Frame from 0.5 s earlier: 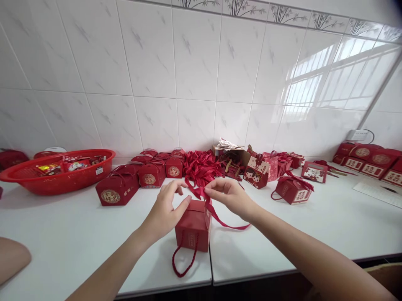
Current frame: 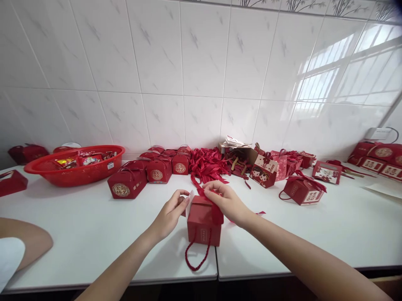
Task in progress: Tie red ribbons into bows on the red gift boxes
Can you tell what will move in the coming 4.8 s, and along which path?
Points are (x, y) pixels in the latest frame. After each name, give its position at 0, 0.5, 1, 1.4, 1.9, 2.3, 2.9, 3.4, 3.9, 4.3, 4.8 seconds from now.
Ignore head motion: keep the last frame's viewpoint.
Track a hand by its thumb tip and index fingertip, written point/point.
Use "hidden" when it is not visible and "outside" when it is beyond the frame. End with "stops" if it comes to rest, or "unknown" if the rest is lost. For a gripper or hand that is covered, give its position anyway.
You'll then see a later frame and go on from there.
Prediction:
red gift box with rope handle: (204, 223) (207, 226) (208, 224) (212, 223) stops
red satin ribbon: (217, 212) (210, 219) (204, 215) (208, 217) (213, 219) (215, 219) (211, 213) (212, 215) (209, 216) (223, 202) (218, 205)
left hand: (190, 195)/(191, 196) (189, 196)/(192, 197) (193, 196)/(193, 196) (198, 195)/(195, 199) (198, 195)/(196, 196) (196, 197)/(196, 198) (197, 198)/(195, 199) (195, 198)/(195, 202) (193, 199)/(192, 205) (172, 213)/(167, 214) (203, 203)/(201, 201)
right hand: (204, 190)/(206, 195) (197, 201)/(198, 206) (197, 200)/(197, 204) (199, 198)/(199, 201) (200, 203)/(195, 206) (199, 204)/(192, 203) (202, 205)/(193, 205) (200, 205)/(195, 206) (204, 202)/(199, 201) (231, 195)/(229, 196) (220, 204)/(227, 202)

